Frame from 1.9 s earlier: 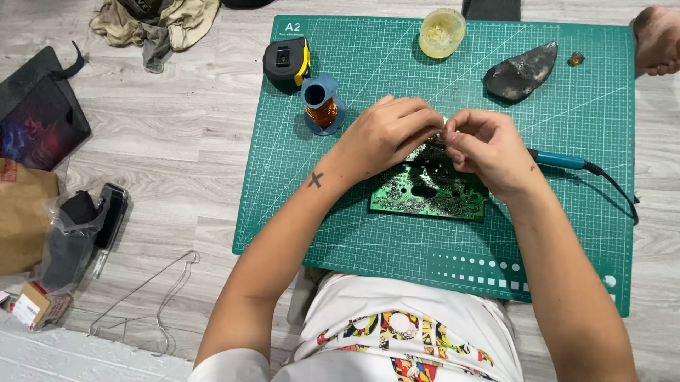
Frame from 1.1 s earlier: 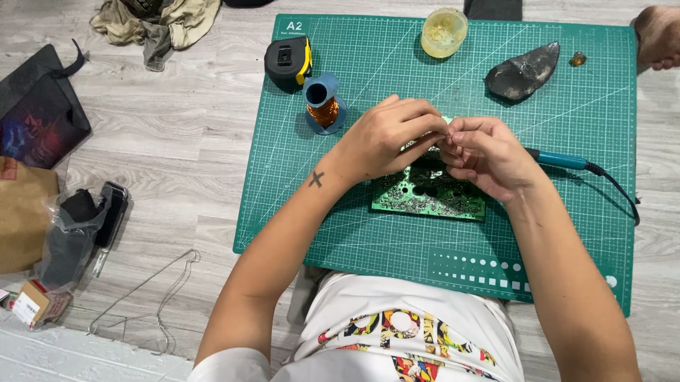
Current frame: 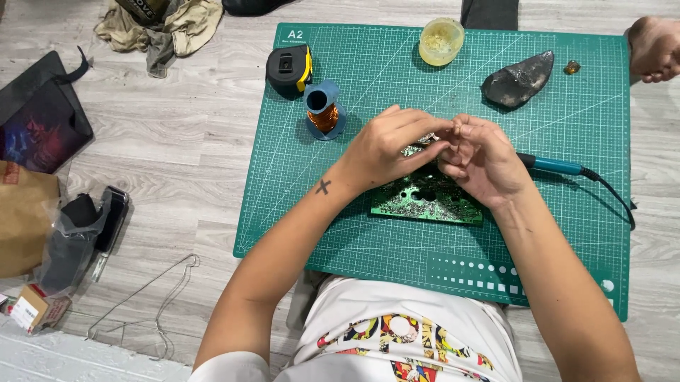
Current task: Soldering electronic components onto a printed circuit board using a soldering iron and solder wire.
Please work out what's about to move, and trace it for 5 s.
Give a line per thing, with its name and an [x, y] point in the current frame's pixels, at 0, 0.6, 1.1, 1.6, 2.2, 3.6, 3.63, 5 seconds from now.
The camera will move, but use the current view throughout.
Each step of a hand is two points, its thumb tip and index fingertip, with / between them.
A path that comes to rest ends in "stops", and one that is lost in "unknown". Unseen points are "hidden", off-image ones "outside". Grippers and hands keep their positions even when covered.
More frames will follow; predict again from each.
short thin copper wire: [454, 128] [448, 125] [448, 123] [448, 121] [447, 121] [439, 128] [439, 128] [435, 135]
left hand: [446, 144]/[452, 127] [436, 129]/[445, 121] [436, 127]/[446, 120] [436, 123]/[446, 119] [435, 120]/[444, 117] [431, 131]/[436, 128] [431, 130]/[435, 128] [429, 136]/[426, 140]
right hand: [462, 128]/[456, 130] [459, 125]/[455, 127] [460, 124]/[455, 126] [459, 124]/[453, 123] [456, 124]/[450, 123] [448, 131]/[443, 130] [448, 131]/[443, 130] [438, 139]/[436, 141]

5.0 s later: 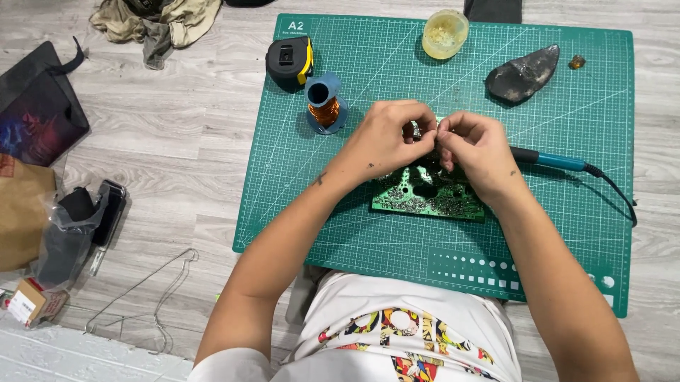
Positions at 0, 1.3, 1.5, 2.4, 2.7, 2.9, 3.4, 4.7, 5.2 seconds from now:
short thin copper wire: [438, 131] [442, 155] [442, 153] [438, 138] [433, 145] [433, 145] [431, 144] [443, 132] [442, 126]
left hand: [432, 131]/[429, 136] [439, 158]/[434, 158] [439, 154]/[434, 156] [430, 141]/[427, 143] [429, 142]/[425, 145] [429, 141]/[426, 146] [426, 146]/[422, 151] [435, 132]/[443, 122] [433, 129]/[439, 125]
right hand: [440, 134]/[439, 136] [444, 158]/[442, 161] [444, 156]/[442, 157] [447, 142]/[441, 131] [440, 150]/[439, 137] [438, 148]/[438, 139] [439, 147]/[438, 140] [449, 130]/[449, 130] [449, 128]/[449, 126]

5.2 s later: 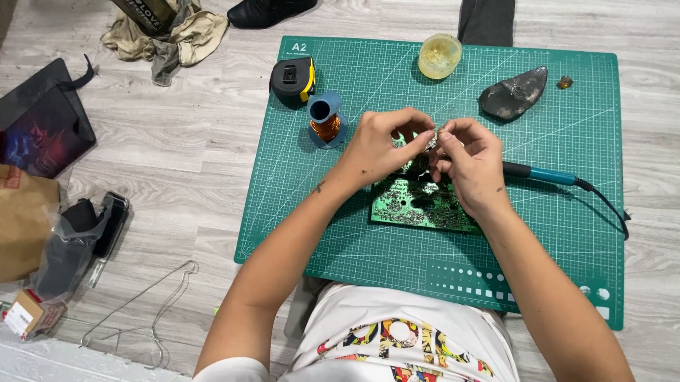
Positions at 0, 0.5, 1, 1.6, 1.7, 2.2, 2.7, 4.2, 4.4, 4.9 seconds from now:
short thin copper wire: [437, 132] [436, 133] [433, 136] [429, 144] [429, 144] [437, 138] stops
left hand: [428, 134]/[434, 130] [425, 132]/[432, 134] [423, 134]/[429, 138] [415, 142]/[422, 145] [415, 143]/[422, 146] [425, 143]/[434, 133] [428, 139]/[434, 131] [427, 132]/[433, 131] [423, 135]/[429, 134] [428, 134]/[435, 128]
right hand: [444, 134]/[443, 133] [443, 134]/[441, 132] [439, 140]/[439, 138] [432, 150]/[434, 148] [432, 151]/[433, 149] [441, 142]/[439, 142] [448, 136]/[444, 137] [443, 135]/[440, 136] stops

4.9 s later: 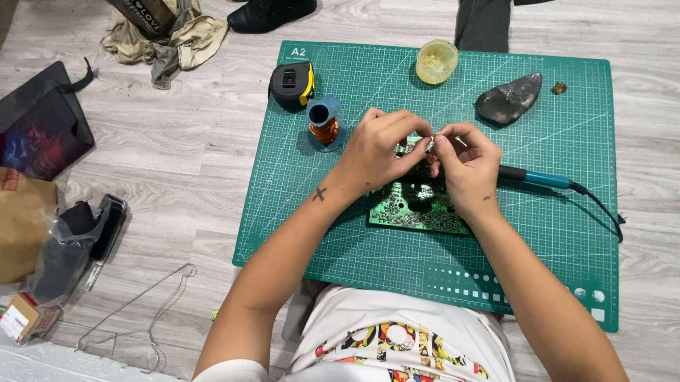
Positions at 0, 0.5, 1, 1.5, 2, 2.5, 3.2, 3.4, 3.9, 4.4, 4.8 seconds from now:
short thin copper wire: [433, 138] [432, 139] [429, 139] [430, 144] [432, 151] [430, 143] [428, 151] [427, 151] [432, 148] [430, 150] [427, 152]
left hand: [427, 138]/[433, 133] [427, 137]/[429, 137] [423, 136]/[423, 139] [425, 141]/[423, 147] [426, 150]/[427, 154] [418, 143]/[421, 146] [420, 152]/[422, 154] [420, 152]/[420, 154] [428, 149]/[426, 145] [425, 148]/[426, 149] [418, 155]/[423, 158]
right hand: [441, 138]/[436, 137] [437, 140]/[436, 140] [446, 135]/[442, 132] [440, 145]/[437, 142] [439, 149]/[436, 152] [445, 143]/[439, 141] [432, 152]/[432, 153] [431, 153]/[431, 153] [434, 149]/[435, 149] [433, 150]/[435, 151] [428, 155]/[430, 154]

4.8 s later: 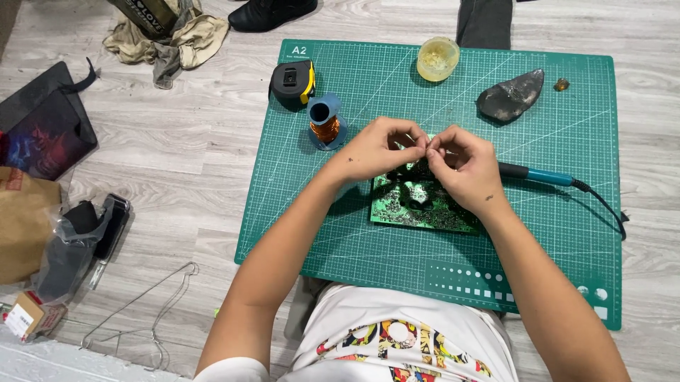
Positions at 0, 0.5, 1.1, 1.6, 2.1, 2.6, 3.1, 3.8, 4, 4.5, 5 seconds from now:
left hand: [419, 152]/[423, 155] [419, 145]/[423, 156] [420, 141]/[425, 138] [427, 139]/[427, 140] [425, 137]/[425, 140] [425, 136]/[420, 142] [426, 143]/[421, 148] [424, 141]/[418, 146] [424, 139]/[416, 145] [425, 144]/[418, 147] [422, 136]/[423, 136]
right hand: [428, 153]/[430, 152] [426, 152]/[428, 153] [438, 141]/[435, 143] [441, 139]/[439, 140] [437, 143]/[434, 142] [434, 147]/[432, 146] [434, 148]/[433, 148] [437, 145]/[433, 141] [449, 139]/[440, 134] [434, 147]/[433, 144] [439, 140]/[438, 140]

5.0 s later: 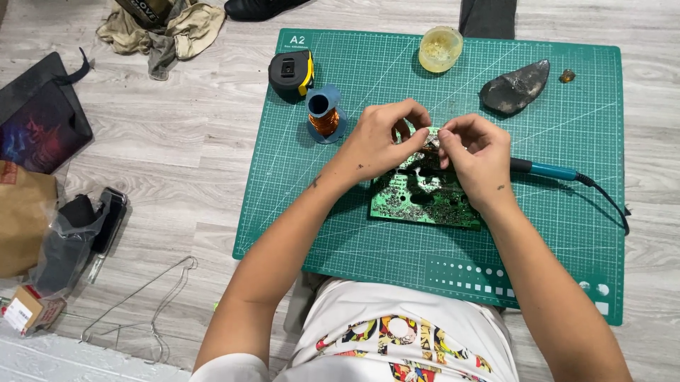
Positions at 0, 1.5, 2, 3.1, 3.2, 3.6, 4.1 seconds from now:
left hand: [424, 128]/[426, 128] [429, 122]/[431, 125] [431, 129]/[429, 133] [427, 128]/[430, 129] [427, 129]/[431, 125] [435, 132]/[439, 124] [435, 131]/[440, 126]

